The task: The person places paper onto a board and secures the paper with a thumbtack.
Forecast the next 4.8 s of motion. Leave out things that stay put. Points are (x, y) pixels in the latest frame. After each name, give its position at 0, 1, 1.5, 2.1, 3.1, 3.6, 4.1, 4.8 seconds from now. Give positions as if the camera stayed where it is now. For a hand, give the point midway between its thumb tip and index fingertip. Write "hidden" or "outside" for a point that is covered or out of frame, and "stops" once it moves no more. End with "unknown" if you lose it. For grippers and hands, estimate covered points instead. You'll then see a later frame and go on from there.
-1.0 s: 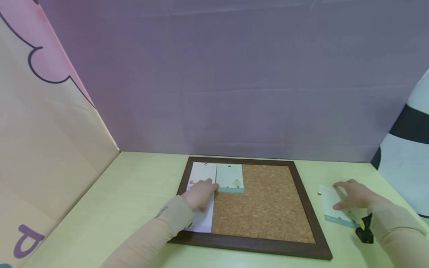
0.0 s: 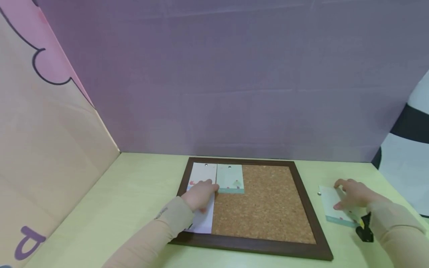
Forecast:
pale green note paper with tree print: (340, 206) (340, 207) (341, 206) (342, 205) (340, 203) (339, 201) (340, 199) (338, 195)

